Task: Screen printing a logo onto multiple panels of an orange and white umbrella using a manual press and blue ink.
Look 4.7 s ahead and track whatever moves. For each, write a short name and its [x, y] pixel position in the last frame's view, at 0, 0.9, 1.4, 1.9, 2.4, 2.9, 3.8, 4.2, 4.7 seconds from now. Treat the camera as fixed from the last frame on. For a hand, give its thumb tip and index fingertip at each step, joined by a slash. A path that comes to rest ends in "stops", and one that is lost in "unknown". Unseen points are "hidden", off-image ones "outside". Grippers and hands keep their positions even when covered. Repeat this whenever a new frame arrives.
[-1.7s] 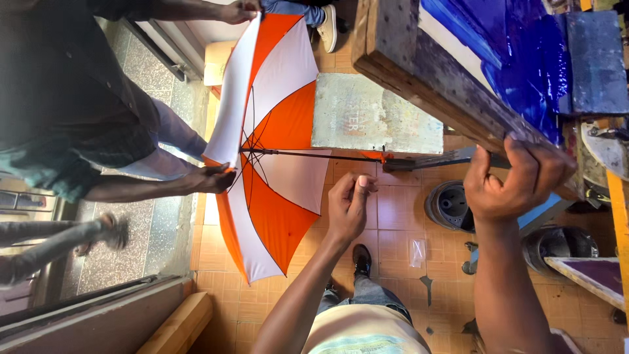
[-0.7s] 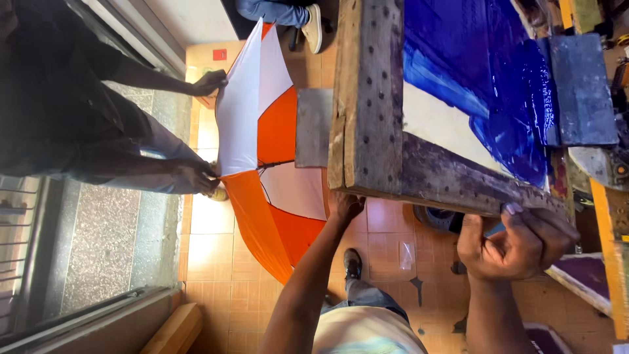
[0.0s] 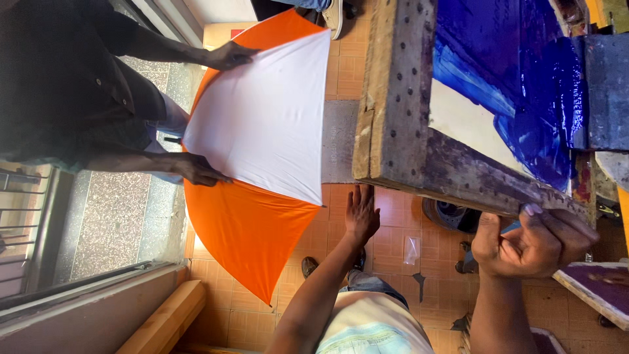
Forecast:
wooden printing screen with blue ink: [482, 93] [465, 101] [458, 105] [460, 101] [461, 102] [456, 101] [429, 124] [416, 136] [405, 146]
grey ink-stained squeegee: [603, 93] [603, 93] [603, 93] [603, 93] [603, 93] [603, 93] [603, 93] [514, 130] [476, 128]
left hand: [378, 210]/[371, 185] [404, 235]/[406, 240] [408, 241]/[412, 250] [403, 245]/[407, 254] [417, 245]/[420, 255] [412, 247]/[418, 258] [319, 196]/[323, 204] [311, 201]/[316, 219] [309, 203]/[317, 219]
right hand: [496, 214]/[526, 213] [477, 218]/[500, 218] [479, 215]/[502, 218] [477, 208]/[492, 210] [476, 209]/[490, 211] [474, 208]/[484, 213] [418, 229]/[425, 234] [522, 120]/[544, 127] [465, 138]/[482, 139]

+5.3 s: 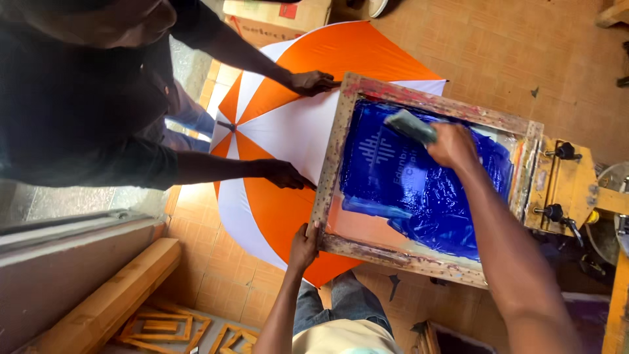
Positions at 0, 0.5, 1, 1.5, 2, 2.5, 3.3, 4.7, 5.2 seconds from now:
wooden printing screen with blue ink: [426, 182] [421, 172] [420, 170] [424, 172] [421, 178] [423, 188] [578, 250] [612, 283] [620, 297]
grey ink-stained squeegee: [418, 130] [389, 146] [407, 117] [392, 161] [451, 186] [519, 202] outside stops
left hand: [317, 222]/[319, 237] [316, 218]/[315, 228] [314, 217]/[315, 232] [313, 220]/[314, 235] [312, 224]/[314, 239] [306, 235]/[313, 241] [395, 336]/[397, 348] [388, 343]/outside [390, 342]/[388, 353]
right hand: [433, 145]/[427, 134] [392, 161]/[382, 144] [412, 129]/[404, 120] [391, 177]/[382, 159] [463, 208]/[457, 195] [512, 209]/[542, 187] outside outside outside

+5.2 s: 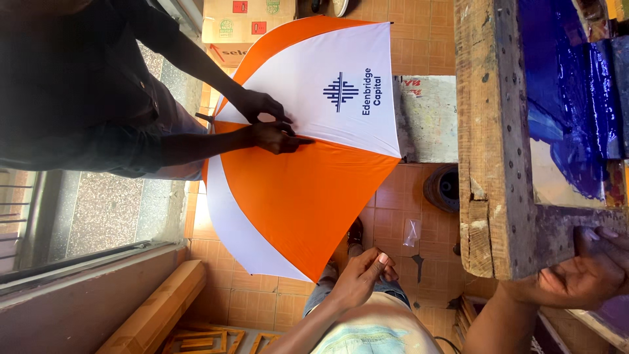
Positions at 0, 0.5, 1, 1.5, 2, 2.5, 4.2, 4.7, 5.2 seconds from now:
wooden printing screen with blue ink: [545, 123] [547, 120] [548, 122] [548, 126] [547, 126] [544, 130] [539, 136] [543, 132] [541, 132]
right hand: [554, 246]/[576, 244] [538, 251]/[569, 255] [552, 256]/[577, 251] [549, 251]/[581, 246] [562, 260]/[588, 245] [553, 266]/[578, 243] [610, 224]/[559, 236] [556, 262]/[587, 245] [542, 272]/[584, 243]

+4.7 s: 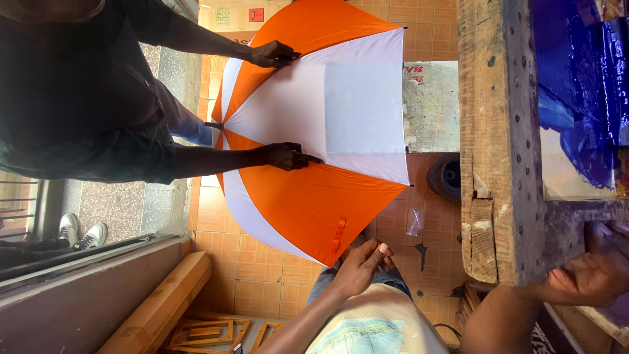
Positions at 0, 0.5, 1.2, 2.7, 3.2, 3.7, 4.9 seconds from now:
wooden printing screen with blue ink: [550, 118] [548, 118] [501, 105] [498, 88] [416, 112] [407, 124] [396, 118]
grey ink-stained squeegee: [622, 84] [622, 84] [622, 84] [622, 84] [622, 84] [486, 101] [351, 107]
left hand: [385, 245]/[390, 259] [386, 245]/[391, 260] [369, 232]/[376, 246] [331, 214]/[351, 225] [306, 194]/[316, 206] [305, 186]/[311, 198] [303, 189]/[312, 204]
right hand: [561, 252]/[594, 235] [546, 263]/[590, 233] [508, 225]/[519, 232] [490, 220]/[520, 214] [415, 178]/[416, 185] [478, 120]/[493, 117] [369, 132]/[359, 118]

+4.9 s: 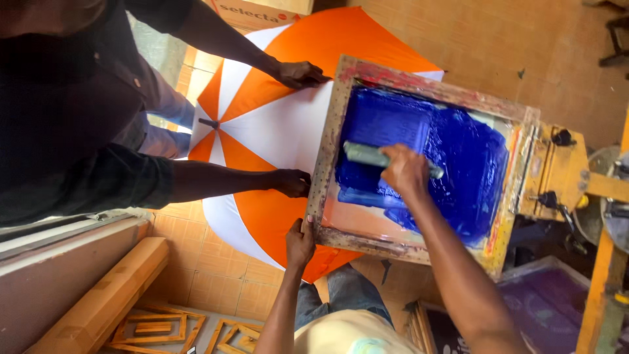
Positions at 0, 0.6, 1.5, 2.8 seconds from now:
wooden printing screen with blue ink: [421, 165] [424, 166] [424, 169] [554, 208]
grey ink-stained squeegee: [391, 160] [410, 95] [478, 176] outside
left hand: [306, 218]/[310, 233] [308, 217]/[311, 232] [305, 222]/[312, 233] outside/[405, 338]
right hand: [388, 172]/[381, 154] [412, 105]/[398, 92] [483, 197]/[482, 185] [485, 339]/[499, 334]

